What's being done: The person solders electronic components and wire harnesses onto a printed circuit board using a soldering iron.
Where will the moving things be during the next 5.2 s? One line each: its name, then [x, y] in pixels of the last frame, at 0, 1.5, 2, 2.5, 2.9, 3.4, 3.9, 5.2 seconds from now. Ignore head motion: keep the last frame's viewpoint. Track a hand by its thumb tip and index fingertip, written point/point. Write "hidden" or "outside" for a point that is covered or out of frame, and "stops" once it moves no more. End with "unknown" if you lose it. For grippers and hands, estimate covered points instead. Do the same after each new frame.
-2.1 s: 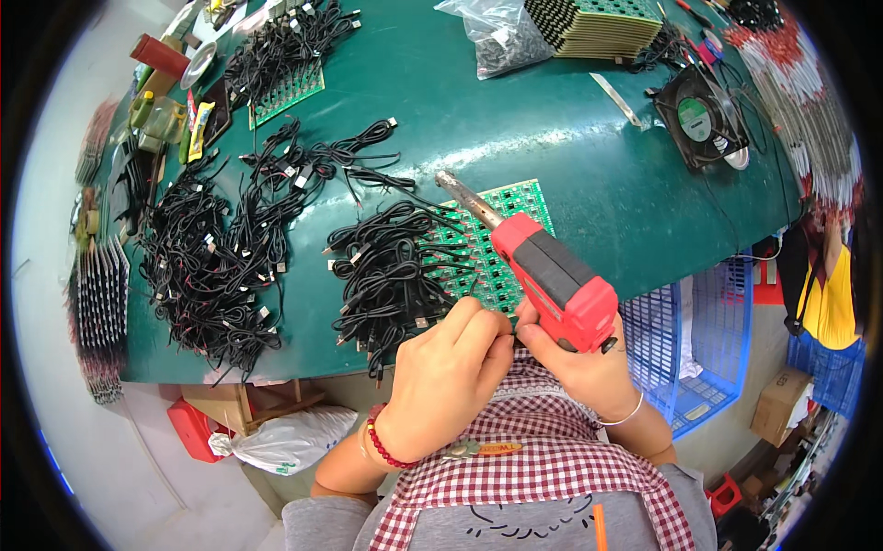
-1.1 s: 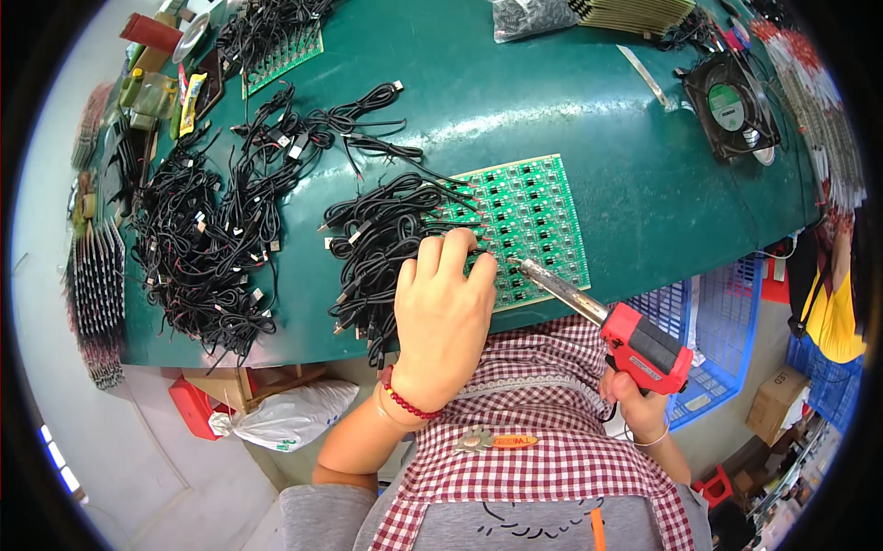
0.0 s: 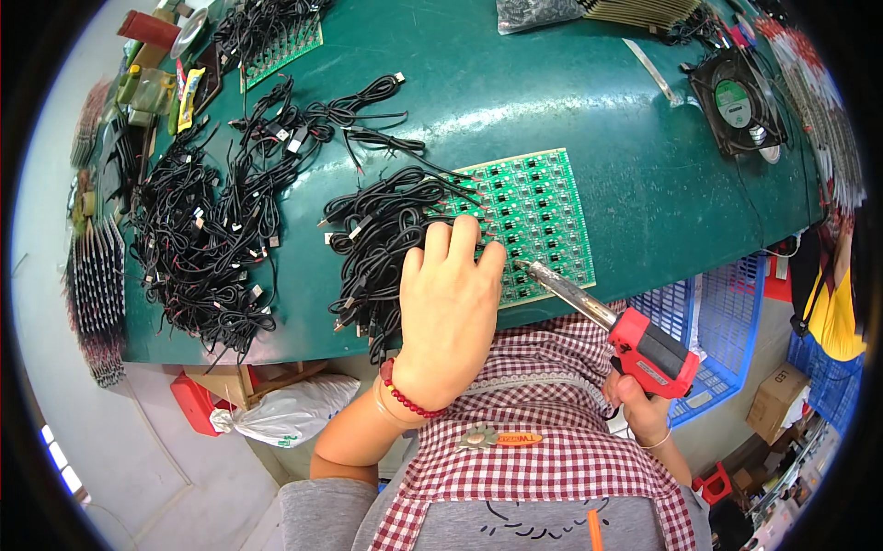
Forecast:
red soldering gun: [637, 342] [624, 354] [633, 351] [635, 242] [641, 236] [643, 239] [640, 236] [593, 242]
coiled black USB cable: [322, 117] [322, 117] [322, 117] [322, 117] [322, 117] [322, 117] [348, 122] [402, 316]
left hand: [480, 275]/[484, 263] [489, 281]/[486, 268] [488, 273]/[487, 266] [498, 304]/[488, 278] [466, 344]/[484, 304] [405, 305]/[446, 246] [351, 104]/[350, 101] [532, 331]/[524, 329]
right hand: [614, 384]/[614, 373] [605, 392]/[603, 389] [605, 392]/[602, 387] [624, 287]/[608, 249] [621, 273]/[606, 236] [623, 274]/[606, 241] [617, 274]/[606, 240] [558, 314]/[562, 279]

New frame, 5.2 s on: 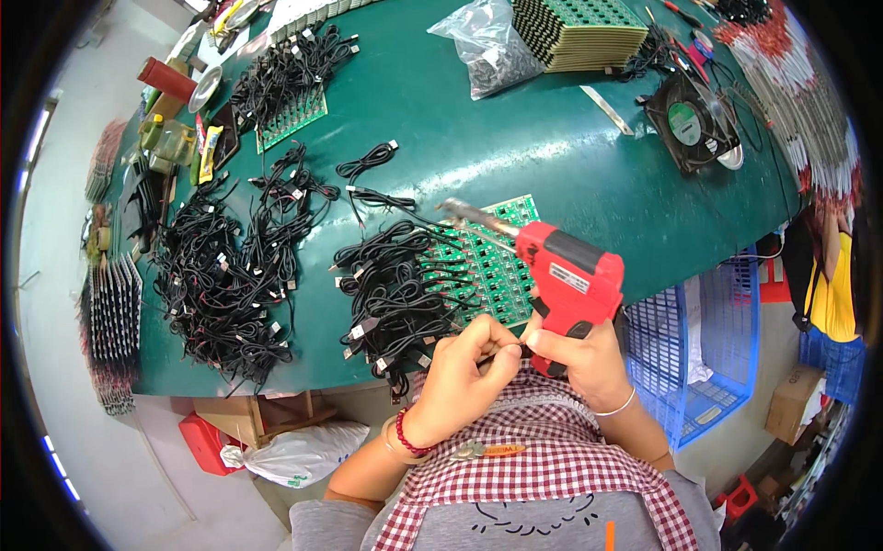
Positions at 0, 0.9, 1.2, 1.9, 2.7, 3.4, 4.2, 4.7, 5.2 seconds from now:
red soldering gun: [559, 269] [572, 273] [567, 282] [546, 298] [613, 315] [611, 368] [620, 370] [609, 372] [611, 370]
left hand: [513, 349]/[506, 348] [507, 348]/[502, 348] [508, 355]/[501, 352] [506, 359]/[499, 356] [477, 318]/[472, 319] [474, 313]/[470, 314] stops
right hand: [533, 332]/[536, 303] [529, 343]/[540, 294] [529, 346]/[532, 331] [517, 365]/[523, 348] [574, 358]/[577, 346] [587, 408]/[592, 395] stops

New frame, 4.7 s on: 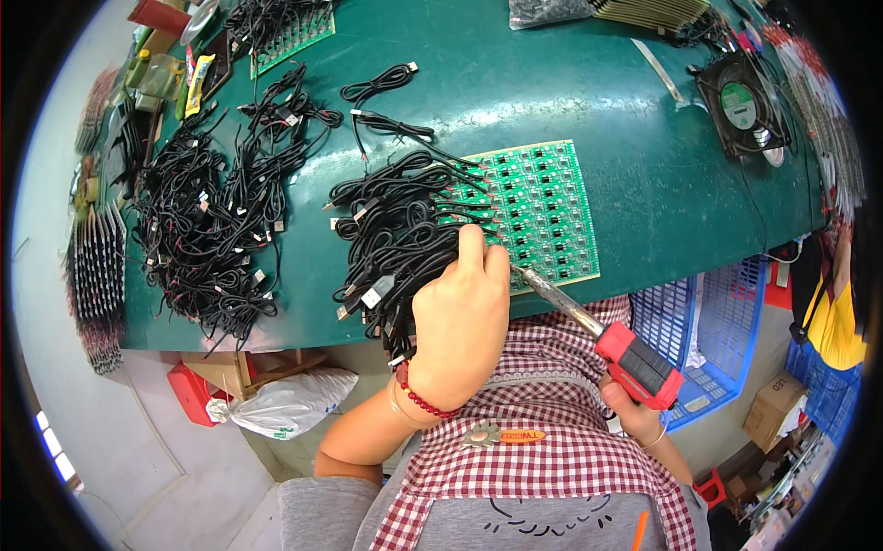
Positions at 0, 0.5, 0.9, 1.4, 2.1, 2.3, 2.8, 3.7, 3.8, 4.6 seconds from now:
red soldering gun: [626, 353] [629, 352] [630, 350] [637, 354] [639, 351] [635, 352] [621, 352] [625, 352] [627, 353] [770, 336]
right hand: [597, 393]/[602, 377] [600, 393]/[605, 378] [600, 391]/[604, 375] [604, 393]/[607, 379] [607, 392]/[608, 379] [602, 393]/[605, 376] [592, 395]/[597, 374] [596, 393]/[600, 376] [597, 392]/[601, 375] [752, 355]/[743, 324]

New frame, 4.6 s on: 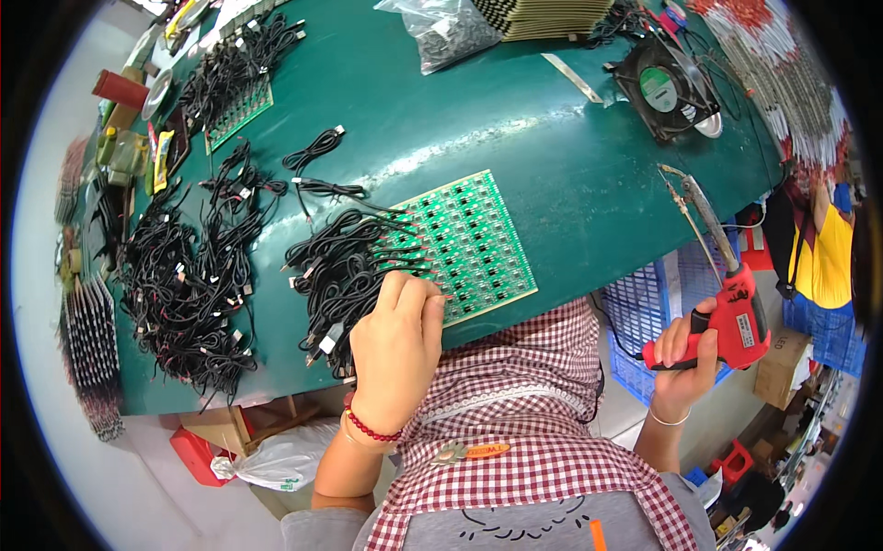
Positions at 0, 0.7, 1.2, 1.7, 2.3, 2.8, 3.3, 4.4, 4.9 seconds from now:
red soldering gun: [731, 306] [632, 356] [625, 345] [770, 262] [746, 177] [650, 231] [598, 239] [584, 240] [561, 245]
left hand: [434, 299]/[428, 301] [449, 279]/[443, 283] [460, 279]/[453, 284] [457, 300]/[454, 301] [506, 313]/[489, 306] [531, 281]/[511, 271] [522, 302]/[506, 288] [503, 317]/[487, 305] [475, 329]/[456, 313]
right hand: [715, 329]/[700, 301] [604, 397]/[599, 361] [598, 388]/[595, 380] [745, 259]/[735, 242] [734, 182]/[731, 176] [611, 265]/[648, 209] [532, 315]/[576, 240] [484, 338]/[560, 220] [475, 351]/[523, 248]

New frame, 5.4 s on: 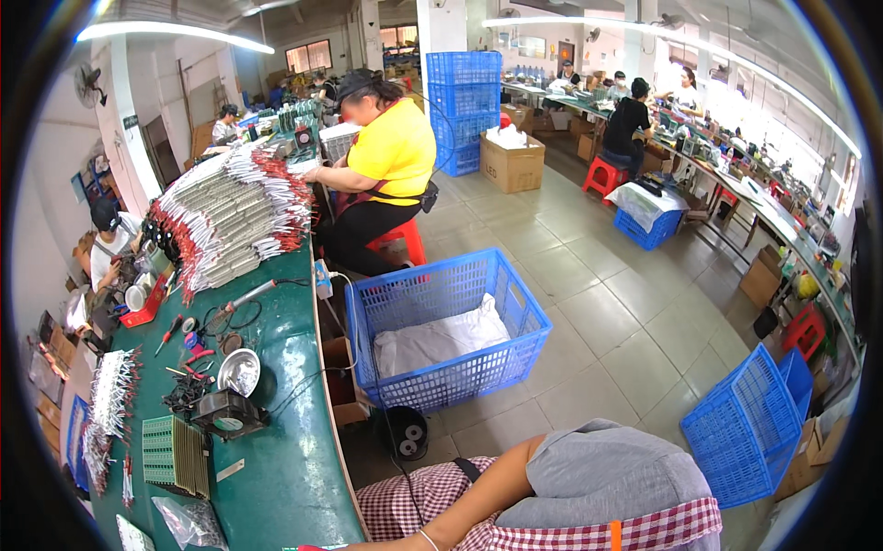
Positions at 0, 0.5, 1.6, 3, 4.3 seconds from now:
red soldering gun: [309, 548] hidden [335, 532] [405, 494] [417, 498]
right hand: outside outside outside [434, 516]/[445, 507] [443, 516]/[446, 510]

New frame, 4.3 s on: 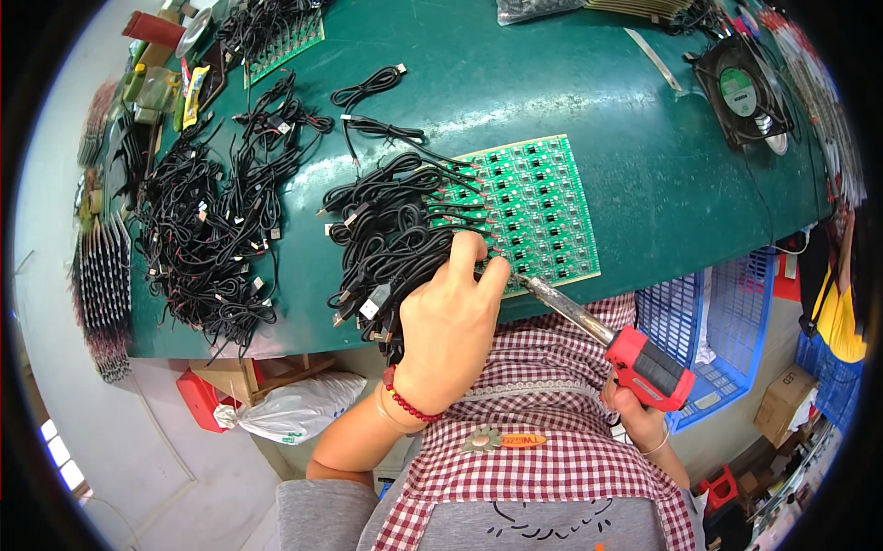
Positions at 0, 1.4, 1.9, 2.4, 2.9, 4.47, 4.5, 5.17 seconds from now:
red soldering gun: [636, 360] [716, 331] [714, 316] [718, 312] [593, 267] [661, 349] [658, 350] [638, 356]
coiled black USB cable: [368, 85] [368, 85] [362, 88] [280, 247] [459, 426] [386, 326] stops
left hand: [493, 278]/[488, 279] [328, 148]/[340, 141] [348, 150]/[352, 143] [283, 104]/[297, 86] [522, 326]/[521, 335] [489, 287]/[490, 280] stops
right hand: [611, 396]/[608, 387] [697, 360]/[685, 325] [697, 344]/[681, 312] [691, 343]/[680, 308] [543, 337]/[551, 313] [629, 384]/[635, 358] [627, 389]/[633, 363] [609, 393]/[616, 376]

